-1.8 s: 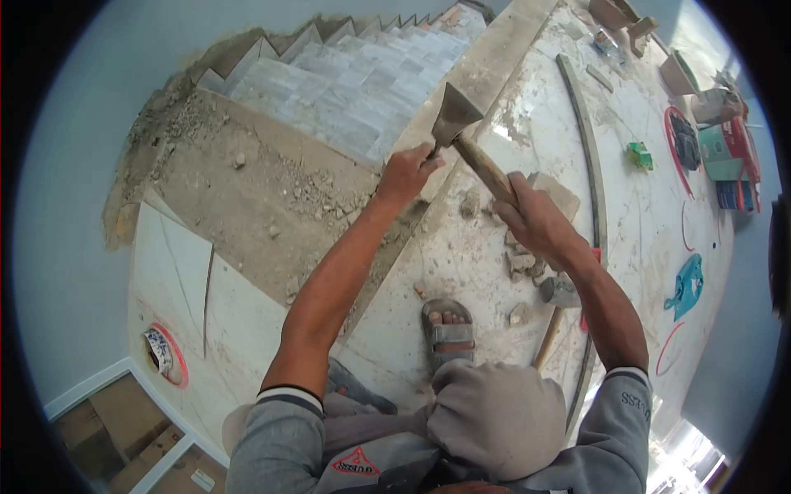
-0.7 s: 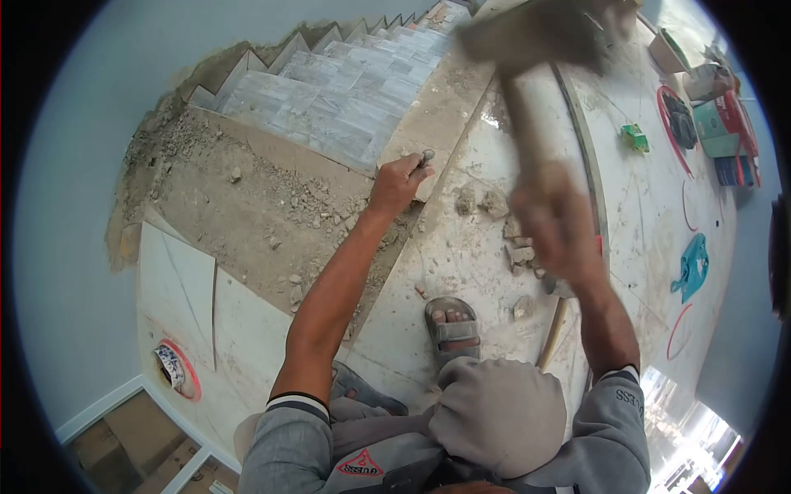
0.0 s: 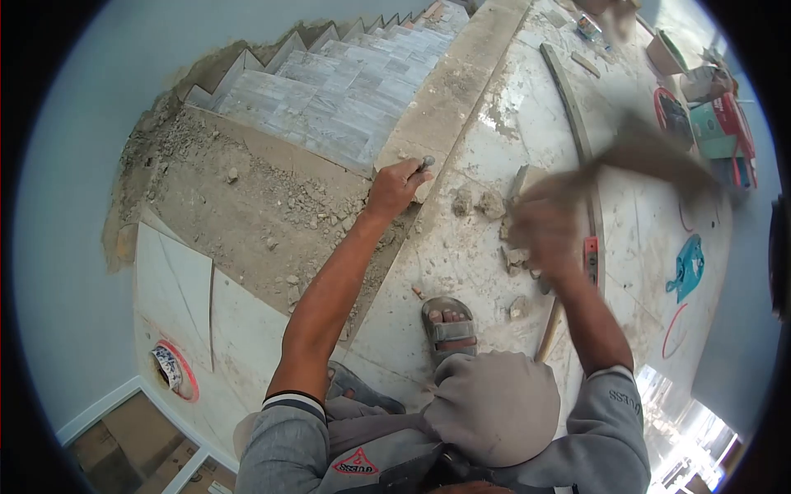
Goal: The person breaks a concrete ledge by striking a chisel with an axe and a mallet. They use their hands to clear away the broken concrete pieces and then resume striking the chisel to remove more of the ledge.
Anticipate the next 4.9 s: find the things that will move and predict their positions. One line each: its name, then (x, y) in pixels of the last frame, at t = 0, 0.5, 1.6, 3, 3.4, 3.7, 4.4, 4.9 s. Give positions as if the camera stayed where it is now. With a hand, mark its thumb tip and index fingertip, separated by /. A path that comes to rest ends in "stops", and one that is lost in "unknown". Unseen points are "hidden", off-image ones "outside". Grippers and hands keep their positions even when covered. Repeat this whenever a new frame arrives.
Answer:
wooden-handled axe: (606, 167) (490, 163) (476, 174) (470, 189) (510, 171) (565, 177) (540, 181) (505, 141)
thin metal chisel: (420, 169) (417, 173) (434, 172) (430, 177) (428, 174) (376, 168) (427, 167) (438, 160)
left hand: (428, 175)/(421, 167) (426, 179)/(417, 174) (443, 174)/(433, 168) (441, 178)/(432, 175) (435, 184)/(426, 180) (382, 159)/(381, 161) (440, 170)/(432, 167) (450, 169)/(437, 167)
right hand: (516, 212)/(517, 195) (488, 225)/(497, 210) (500, 222)/(510, 207) (492, 232)/(500, 218) (503, 228)/(512, 219) (536, 229)/(538, 217) (526, 232)/(529, 219) (512, 205)/(522, 199)

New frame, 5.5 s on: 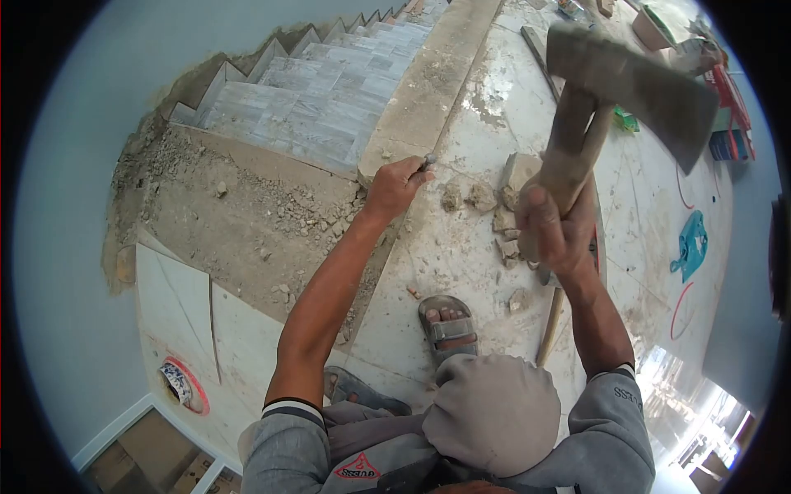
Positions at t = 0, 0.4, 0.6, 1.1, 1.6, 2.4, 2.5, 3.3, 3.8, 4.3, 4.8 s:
wooden-handled axe: (583, 123) (535, 121) (503, 151) (481, 154) (428, 175) (424, 178) (458, 175) (475, 235) (436, 203) (397, 217) (381, 206)
thin metal chisel: (424, 167) (386, 167) (396, 165) (397, 180) (399, 182) (390, 181) (380, 174) (355, 166) (357, 175) (378, 203) (371, 204)
left hand: (432, 175)/(424, 168) (399, 169)/(394, 168) (405, 167)/(399, 167) (411, 181)/(401, 180) (410, 181)/(397, 182) (401, 179)/(395, 175) (384, 181)/(384, 177) (366, 164)/(369, 164) (365, 172)/(365, 169) (382, 199)/(376, 191) (371, 191)/(363, 185)
right hand: (514, 198)/(520, 182) (509, 198)/(516, 188) (497, 220)/(503, 203) (474, 221)/(486, 187) (464, 220)/(477, 204) (457, 226)/(470, 214) (468, 234)/(476, 226) (472, 276)/(478, 267) (443, 254)/(448, 222) (428, 242)/(432, 218) (427, 243)/(428, 216)

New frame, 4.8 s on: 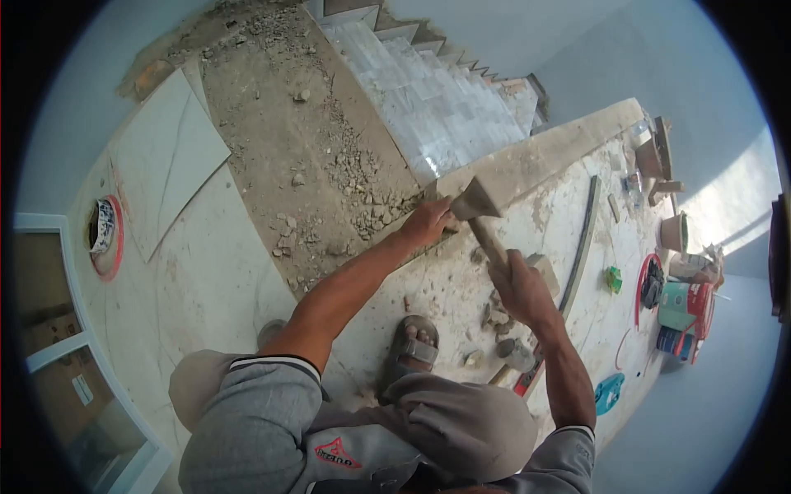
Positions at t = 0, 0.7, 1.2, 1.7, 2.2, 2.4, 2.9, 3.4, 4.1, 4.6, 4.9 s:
wooden-handled axe: (483, 228) (586, 253) (517, 266) (478, 233) (458, 231) (520, 276) (462, 225) (505, 270) (450, 320) (457, 329) (453, 332)
thin metal chisel: (446, 217) (415, 184) (439, 183) (434, 213) (431, 215) (437, 212) (434, 212) (419, 185) (402, 158) (290, 268) (318, 314)
left hand: (455, 208)/(453, 200) (425, 183)/(424, 188) (448, 185)/(448, 185) (444, 212)/(449, 202) (436, 217)/(444, 207) (438, 219)/(446, 208) (443, 216)/(441, 206) (426, 181)/(416, 182) (413, 159)/(407, 167) (322, 264)/(315, 258) (340, 307)/(336, 303)
right hand: (499, 274)/(509, 258) (544, 281)/(552, 272) (499, 292)/(503, 290) (482, 275)/(493, 249) (473, 272)/(483, 257) (475, 274)/(488, 250) (474, 268)/(485, 254) (489, 296)/(496, 294) (441, 346)/(439, 343) (445, 348)/(445, 352) (443, 351)/(455, 355)

